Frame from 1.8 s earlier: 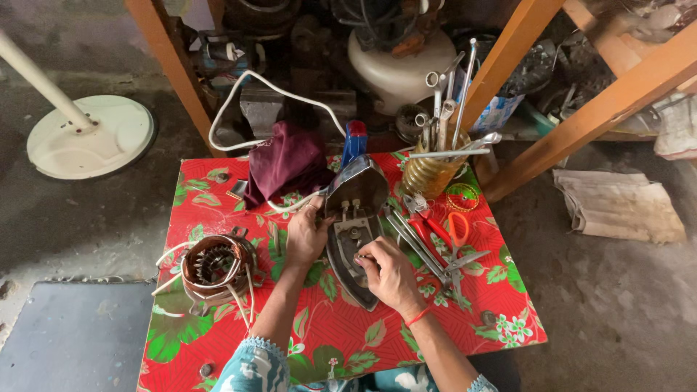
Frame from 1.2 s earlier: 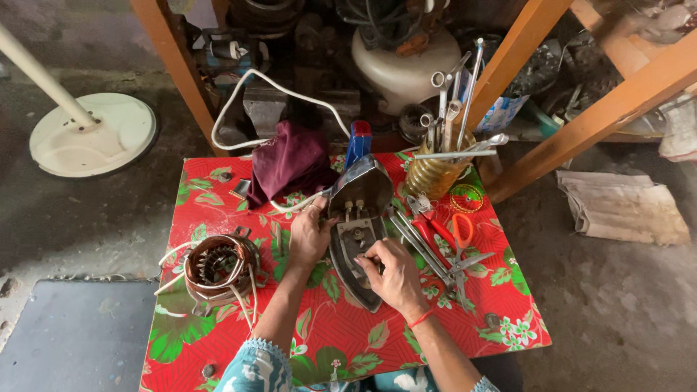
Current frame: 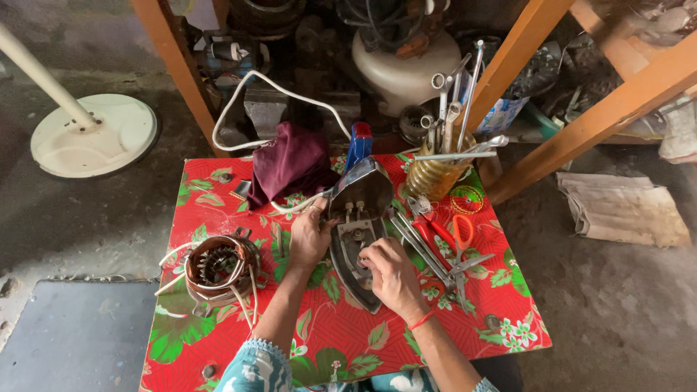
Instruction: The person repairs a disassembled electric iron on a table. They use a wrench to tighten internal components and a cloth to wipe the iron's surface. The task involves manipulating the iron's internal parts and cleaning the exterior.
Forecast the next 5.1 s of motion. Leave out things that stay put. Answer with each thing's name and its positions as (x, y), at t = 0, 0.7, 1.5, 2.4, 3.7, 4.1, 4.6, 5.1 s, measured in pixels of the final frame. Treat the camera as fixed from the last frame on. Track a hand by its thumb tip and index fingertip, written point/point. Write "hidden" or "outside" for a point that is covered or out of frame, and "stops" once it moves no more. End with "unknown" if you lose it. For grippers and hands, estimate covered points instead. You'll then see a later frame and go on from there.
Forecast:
right hand: (370, 262)/(365, 256) (359, 264)/(368, 257) (361, 264)/(365, 254) (356, 266)/(369, 260) (363, 261)/(366, 258) stops

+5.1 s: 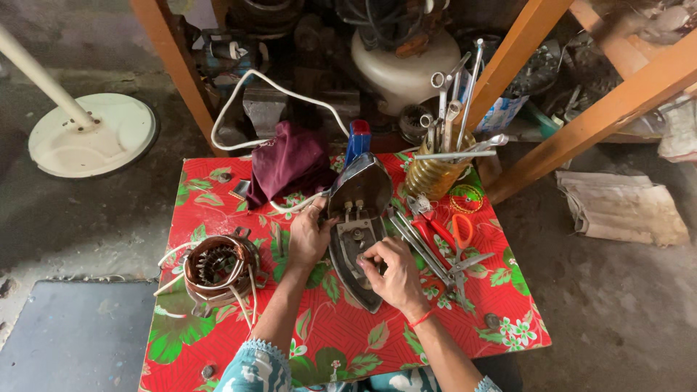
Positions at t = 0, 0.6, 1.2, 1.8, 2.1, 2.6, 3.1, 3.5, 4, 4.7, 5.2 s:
right hand: (360, 261)/(369, 259) (360, 261)/(370, 259) (362, 260)/(367, 260) (361, 259)/(370, 258) (360, 260)/(369, 260) (361, 259)/(370, 261) (358, 245)/(357, 236) (365, 243)/(361, 241) (366, 247)/(365, 244) (363, 251)/(365, 247) (358, 247)/(365, 244)

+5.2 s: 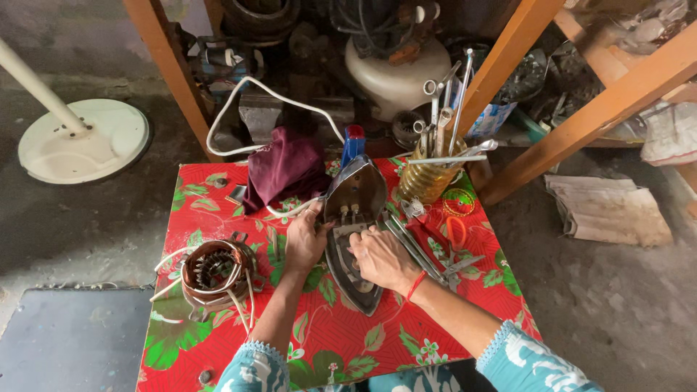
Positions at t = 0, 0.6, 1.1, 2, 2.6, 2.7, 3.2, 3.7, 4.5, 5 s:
silver ring wrench: (416, 250) (416, 250) (416, 250) (416, 250) (416, 250) (416, 250) (416, 250) (413, 246) (405, 254) (403, 245)
right hand: (356, 251)/(362, 248) (355, 241)/(359, 248) (355, 241)/(360, 248) (466, 248)/(453, 248) (394, 271)/(396, 270) (402, 265)/(403, 265) (444, 256)/(442, 256) (409, 259)/(418, 256) (417, 259)/(416, 257) (408, 246)/(408, 246)

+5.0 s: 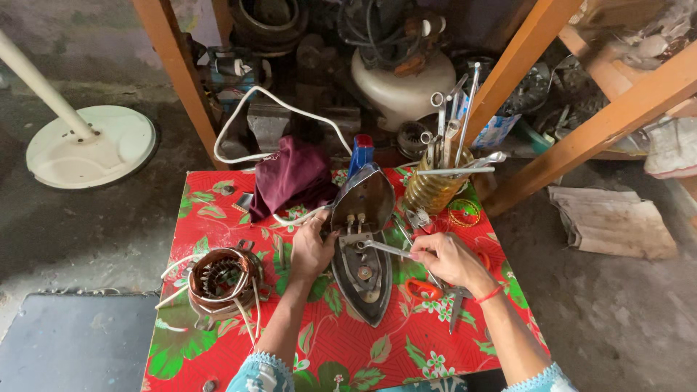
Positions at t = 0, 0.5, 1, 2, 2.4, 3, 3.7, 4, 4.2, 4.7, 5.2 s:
silver ring wrench: (409, 255) (408, 238) (410, 247) (397, 271) (409, 252) (405, 238) (397, 266) (389, 276) (392, 272) (393, 270) (403, 249)
left hand: (336, 232)/(326, 212) (337, 230)/(328, 211) (384, 308)/(326, 231) (387, 308)/(331, 241) (387, 309)/(332, 241) (388, 309)/(335, 242) (388, 306)/(335, 241) (378, 298)/(334, 241) (386, 304)/(333, 240) stops
right hand: (413, 256)/(414, 255) (412, 237)/(415, 236) (412, 246)/(412, 247) (402, 274)/(407, 283) (410, 249)/(422, 255) (405, 235)/(410, 236) (400, 263)/(407, 273) (390, 275)/(395, 286) (394, 269)/(403, 283) (399, 269)/(408, 280) (404, 247)/(408, 251)

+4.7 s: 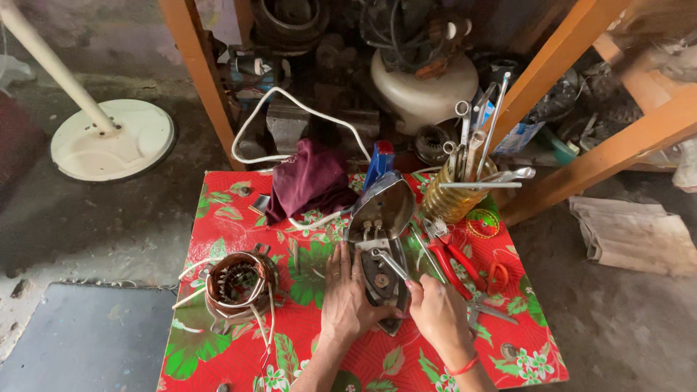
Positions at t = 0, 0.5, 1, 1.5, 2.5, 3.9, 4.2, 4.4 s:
silver ring wrench: (407, 280) (419, 259) (420, 245) (420, 241) (408, 279) (424, 269) (421, 294) (413, 307)
right hand: (413, 279)/(423, 290) (421, 256)/(423, 260) (415, 245)/(429, 247) (416, 241)/(425, 243) (411, 277)/(414, 285) (418, 269)/(435, 270) (418, 288)/(433, 303) (413, 306)/(420, 316)

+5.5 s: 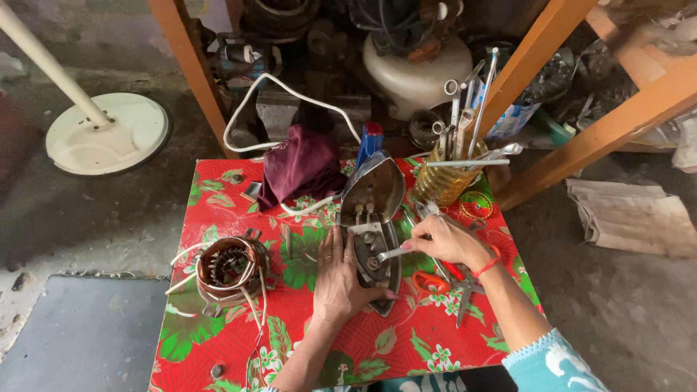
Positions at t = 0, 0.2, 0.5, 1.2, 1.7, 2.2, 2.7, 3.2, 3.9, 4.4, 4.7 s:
silver ring wrench: (412, 247) (412, 247) (416, 258) (416, 278) (419, 262) (418, 250) (422, 264) (413, 297) (424, 256) (422, 242) (422, 239)
right hand: (405, 247)/(418, 249) (408, 249)/(415, 248) (407, 255)/(414, 259) (404, 267)/(417, 281) (411, 260)/(425, 266) (406, 254)/(416, 254) (403, 259)/(413, 266) (394, 277)/(403, 280) (400, 260)/(418, 261) (393, 253)/(411, 247) (396, 249)/(399, 248)

